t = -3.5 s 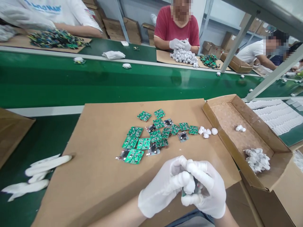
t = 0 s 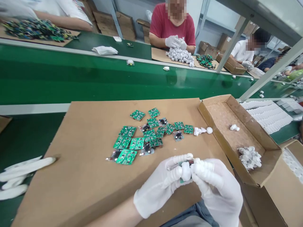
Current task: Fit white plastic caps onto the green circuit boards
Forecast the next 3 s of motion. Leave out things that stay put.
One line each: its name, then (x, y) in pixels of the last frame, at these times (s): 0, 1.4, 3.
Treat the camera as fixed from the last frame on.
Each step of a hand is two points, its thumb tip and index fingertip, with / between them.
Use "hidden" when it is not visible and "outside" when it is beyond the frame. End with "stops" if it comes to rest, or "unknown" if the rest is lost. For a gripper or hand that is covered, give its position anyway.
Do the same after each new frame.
green circuit board with white cap: (186, 172) (191, 180) (184, 173)
left hand: (184, 169)/(191, 158) (192, 175)/(205, 169) (180, 169)/(193, 161)

